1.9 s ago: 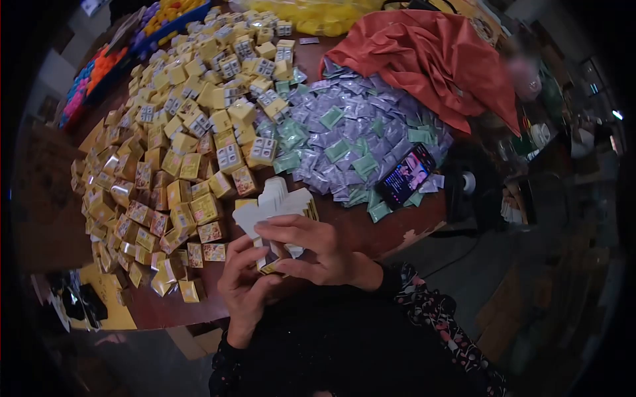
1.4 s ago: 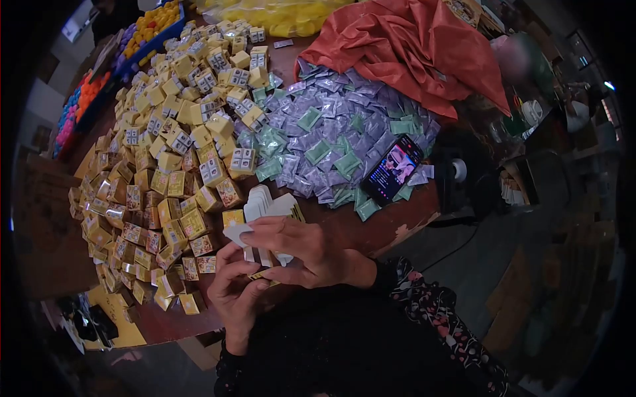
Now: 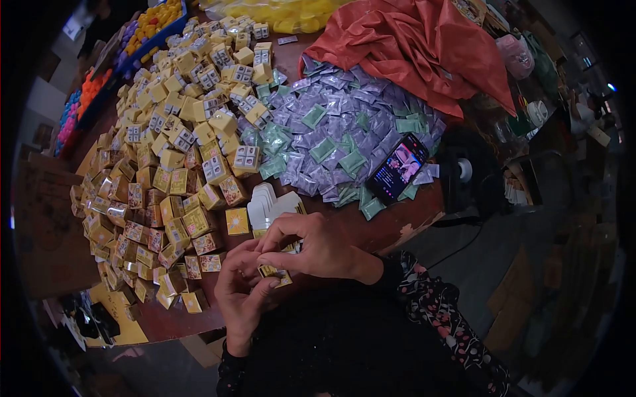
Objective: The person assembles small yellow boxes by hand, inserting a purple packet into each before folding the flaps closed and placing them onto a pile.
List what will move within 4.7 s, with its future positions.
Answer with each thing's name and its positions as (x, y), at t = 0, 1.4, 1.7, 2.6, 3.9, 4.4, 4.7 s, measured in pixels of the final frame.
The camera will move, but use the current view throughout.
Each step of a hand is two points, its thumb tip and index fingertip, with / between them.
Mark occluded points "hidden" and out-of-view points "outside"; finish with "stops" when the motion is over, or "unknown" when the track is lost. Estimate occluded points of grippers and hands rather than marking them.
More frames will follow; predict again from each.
small yellow box: (266, 266) (279, 230) (123, 218) hidden hidden hidden hidden
left hand: (278, 280)/(257, 250) (280, 241)/(269, 238) (134, 232)/(125, 228) (210, 255)/(207, 250) (271, 242)/(238, 233) (259, 253)/(255, 247) (259, 257)/(257, 251)
right hand: (266, 260)/(270, 251) (292, 249)/(287, 227) (300, 220)/(298, 186) (307, 194)/(300, 191) (324, 200)/(319, 195) (292, 238)/(283, 229) (282, 253)/(278, 245)

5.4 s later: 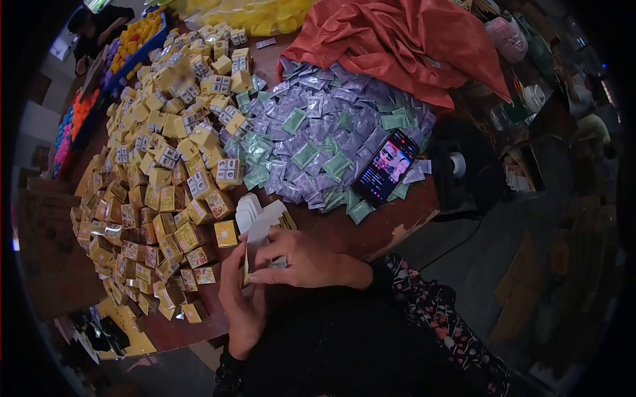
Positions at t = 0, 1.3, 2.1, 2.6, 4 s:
small yellow box: (254, 256) (253, 264) (257, 264) (262, 267) (266, 263)
left hand: (267, 278)/(242, 245) (251, 274)/(245, 262) (260, 277)/(239, 252) (263, 276)/(254, 259) (268, 276)/(248, 253)
right hand: (255, 279)/(260, 273) (262, 270)/(255, 252) (257, 267)/(252, 253) (262, 264)/(261, 258) (279, 271)/(266, 261)

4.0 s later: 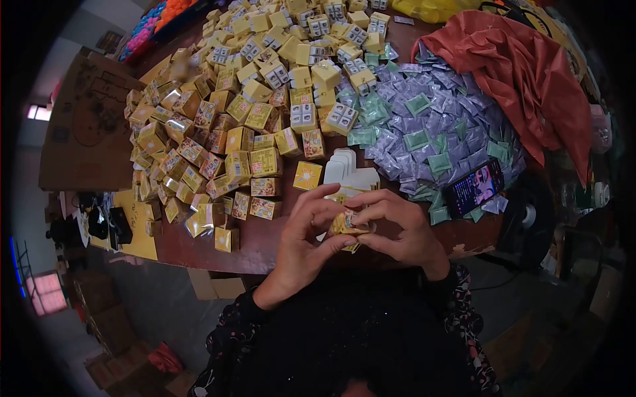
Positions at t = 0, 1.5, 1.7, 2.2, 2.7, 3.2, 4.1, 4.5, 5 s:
small yellow box: (348, 224) (356, 206) (351, 209) (356, 215) (356, 221) (354, 221) (341, 206) hidden hidden
purple packet: hidden (395, 197) (361, 207) (353, 216) hidden hidden hidden hidden hidden
left hand: (353, 238)/(346, 207) (358, 231)/(347, 188) (357, 232)/(343, 186) (353, 243)/(346, 202) (352, 242)/(349, 225) (350, 242)/(340, 212) (332, 226)/(334, 214) (115, 118)/(87, 118) (356, 227)/(322, 176)
right hand: (362, 238)/(358, 223) (407, 198)/(411, 195) (369, 209)/(371, 207) (379, 235)/(378, 187) (355, 240)/(353, 212) (356, 232)/(357, 217) (360, 233)/(353, 212) (387, 199)/(386, 174) (381, 199)/(379, 191)

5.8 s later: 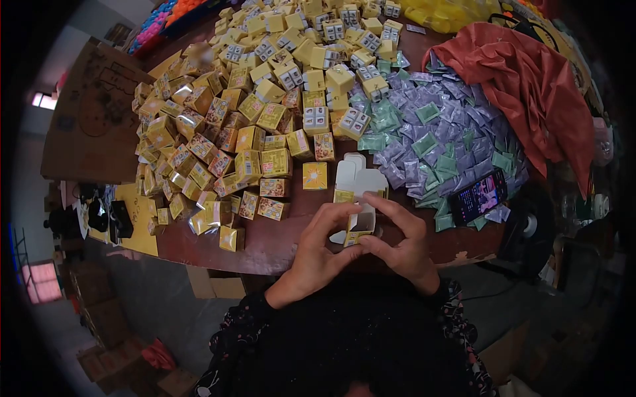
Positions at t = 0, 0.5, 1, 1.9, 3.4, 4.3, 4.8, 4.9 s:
small yellow box: (360, 224) (363, 233) (362, 230) (363, 226) (335, 228) (342, 204) (351, 211) (350, 209)
purple packet: hidden hidden hidden hidden hidden (385, 183) (360, 206) (358, 204)
left hand: (365, 246)/(360, 208) (357, 248)/(359, 232) (361, 245)/(350, 212) (361, 243)/(364, 227) (341, 257)/(335, 214) (346, 226)/(331, 185) (354, 232)/(343, 190) (353, 229)/(340, 186)
right hand: (363, 242)/(366, 197) (364, 235)/(361, 212) (362, 238)/(364, 221) (367, 241)/(368, 232) (439, 164)/(435, 160) (392, 186)/(395, 188) (369, 206)/(371, 202) (368, 209)/(371, 204)

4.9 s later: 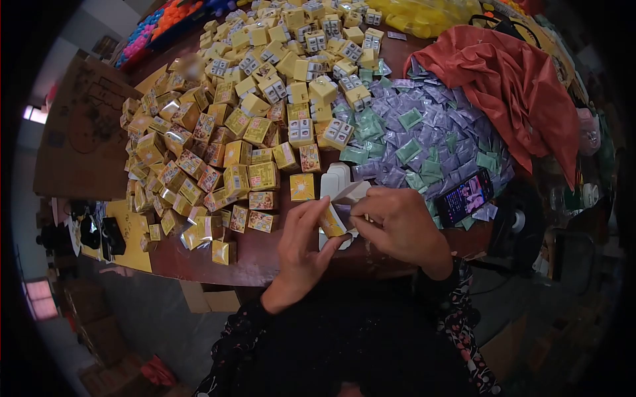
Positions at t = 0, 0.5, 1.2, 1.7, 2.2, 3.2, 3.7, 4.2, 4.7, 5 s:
small yellow box: (338, 218) (342, 221) (348, 220) (349, 231) (345, 227) (265, 177) hidden hidden hidden hidden
small yellow box: (340, 217) (340, 217) (340, 217) (340, 217) (340, 217) (340, 217) (340, 217) (338, 216) (338, 221) (343, 233)
left hand: (342, 237)/(326, 196) (348, 241)/(336, 200) (346, 244)/(331, 205) (349, 248)/(335, 217) (349, 244)/(336, 209) (271, 201)/(259, 188) (233, 168)/(214, 153) (348, 227)/(312, 186) (325, 228)/(315, 202) (333, 239)/(324, 206)
right hand: (355, 217)/(357, 212) (357, 218)/(349, 207) (356, 238)/(352, 197) (356, 231)/(348, 219) (348, 231)/(347, 217) (372, 212)/(365, 184) (379, 198)/(378, 195) (360, 215)/(362, 213) (363, 214)/(366, 214) (361, 228)/(363, 229)

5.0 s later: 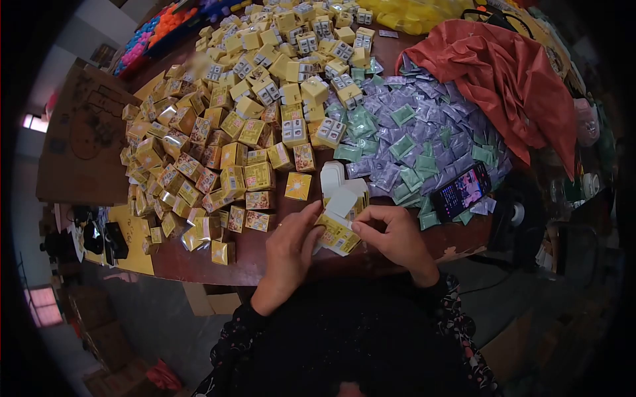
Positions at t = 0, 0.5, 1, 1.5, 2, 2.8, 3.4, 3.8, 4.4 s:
small yellow box: (338, 230) (335, 222) (343, 238) (343, 235) (340, 236) (342, 231) (322, 213) (336, 214) (346, 213)
left hand: (327, 236)/(317, 203) (343, 248)/(323, 208) (342, 257)/(338, 220) (335, 252)/(329, 228) (342, 251)/(334, 213) (343, 253)/(345, 235) (334, 239)/(311, 194) (340, 242)/(327, 201) (351, 238)/(340, 194)
right hand: (355, 224)/(357, 225) (356, 229)/(358, 208) (348, 243)/(347, 208) (344, 243)/(345, 220) (344, 237)/(347, 223) (348, 244)/(347, 229) (375, 221)/(384, 205) (388, 179)/(394, 164) (381, 196)/(380, 193)

